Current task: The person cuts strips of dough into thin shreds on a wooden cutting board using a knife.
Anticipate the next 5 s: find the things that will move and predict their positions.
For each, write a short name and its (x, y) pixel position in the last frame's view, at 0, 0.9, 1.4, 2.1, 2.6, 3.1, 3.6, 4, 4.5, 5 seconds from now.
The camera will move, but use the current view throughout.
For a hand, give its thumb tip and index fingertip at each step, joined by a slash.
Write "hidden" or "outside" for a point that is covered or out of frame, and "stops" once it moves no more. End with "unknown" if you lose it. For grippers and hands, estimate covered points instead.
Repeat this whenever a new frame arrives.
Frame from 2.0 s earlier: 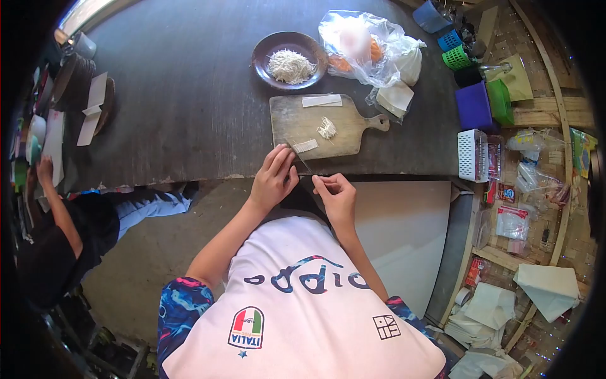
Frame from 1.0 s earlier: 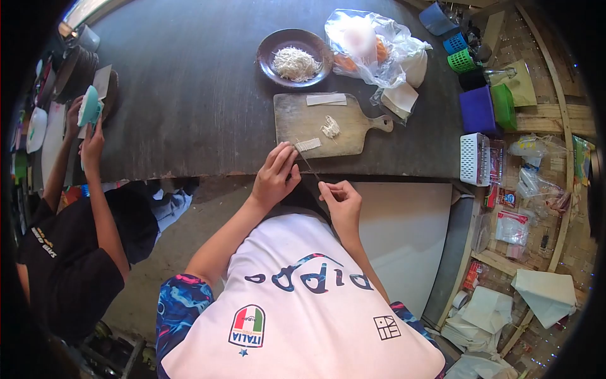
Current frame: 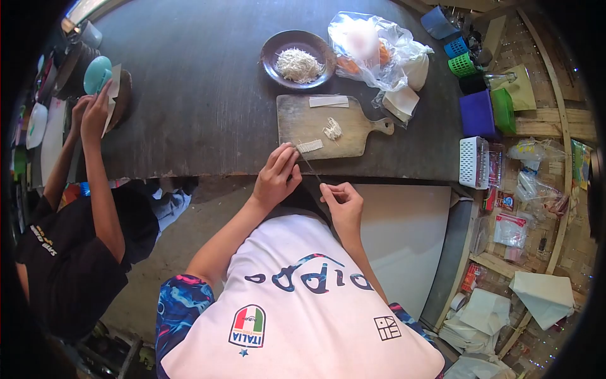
small kitchen knife: (313, 171) (309, 168) (312, 168) (325, 162) (328, 154) (333, 150) (326, 161) (325, 173) (319, 162) (317, 159)
folded white dough strip: (309, 146) (309, 146) (308, 146) (296, 151) (296, 152) (297, 151) hidden hidden hidden hidden
left hand: (294, 166)/(296, 152) (294, 166)/(295, 153) (292, 164)/(295, 152) (292, 162)/(295, 151) (293, 161)/(294, 153) (293, 159)/(296, 151) (310, 157)/(310, 148) (307, 160)/(310, 150) stops
right hand: (322, 186)/(326, 190) (319, 182)/(322, 186) (320, 182)/(323, 187) (331, 173)/(332, 179) (333, 170)/(334, 175) (339, 166)/(340, 173) (334, 177)/(335, 182) (332, 190)/(336, 194) (327, 178)/(329, 184) (324, 174)/(328, 179)

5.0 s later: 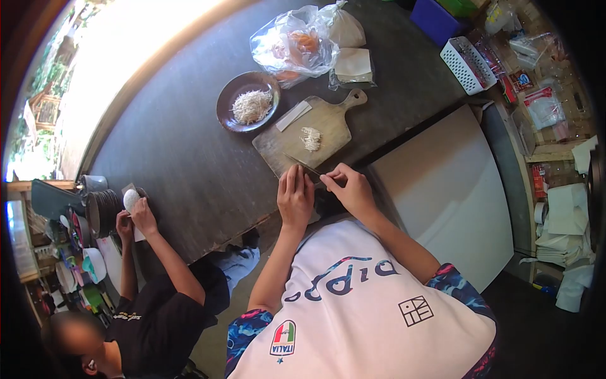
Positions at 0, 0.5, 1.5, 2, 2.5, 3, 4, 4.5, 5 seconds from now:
right hand: (323, 178)/(331, 179) (325, 180)/(335, 181) (336, 187)/(344, 189) (332, 185)/(342, 187) (330, 184)/(340, 187) (325, 180)/(333, 182) (321, 179)/(329, 181) (326, 182)/(334, 184) (318, 177)/(326, 179)

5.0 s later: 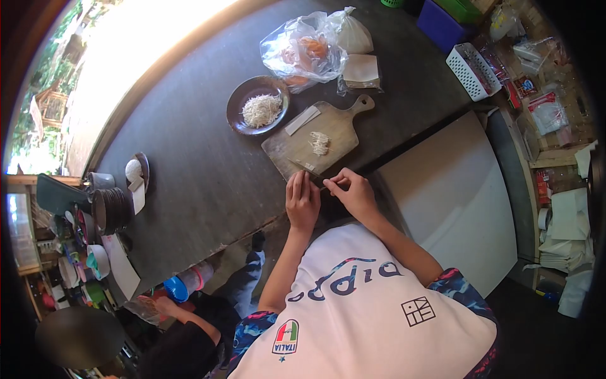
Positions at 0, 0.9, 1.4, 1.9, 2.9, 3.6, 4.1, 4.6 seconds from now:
small kitchen knife: (313, 174) (314, 175) (317, 178) (321, 181) (314, 178) (322, 183) (320, 183) (313, 180)
right hand: (326, 181)/(334, 183) (326, 182)/(335, 184) (329, 186)/(339, 188) (334, 190)/(342, 192) (325, 185)/(333, 187) (332, 191)/(341, 193) (329, 191)/(339, 193) (325, 187)/(334, 189)

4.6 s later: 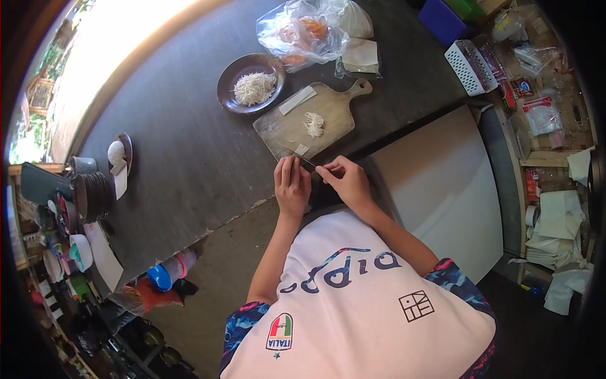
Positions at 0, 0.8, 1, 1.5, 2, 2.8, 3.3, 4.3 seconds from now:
right hand: (320, 170)/(328, 172) (321, 171)/(329, 172) (324, 173)/(333, 174) (329, 176)/(338, 177) (324, 173)/(332, 174) (322, 173)/(331, 175) (316, 168)/(324, 170) (330, 160)/(333, 161)

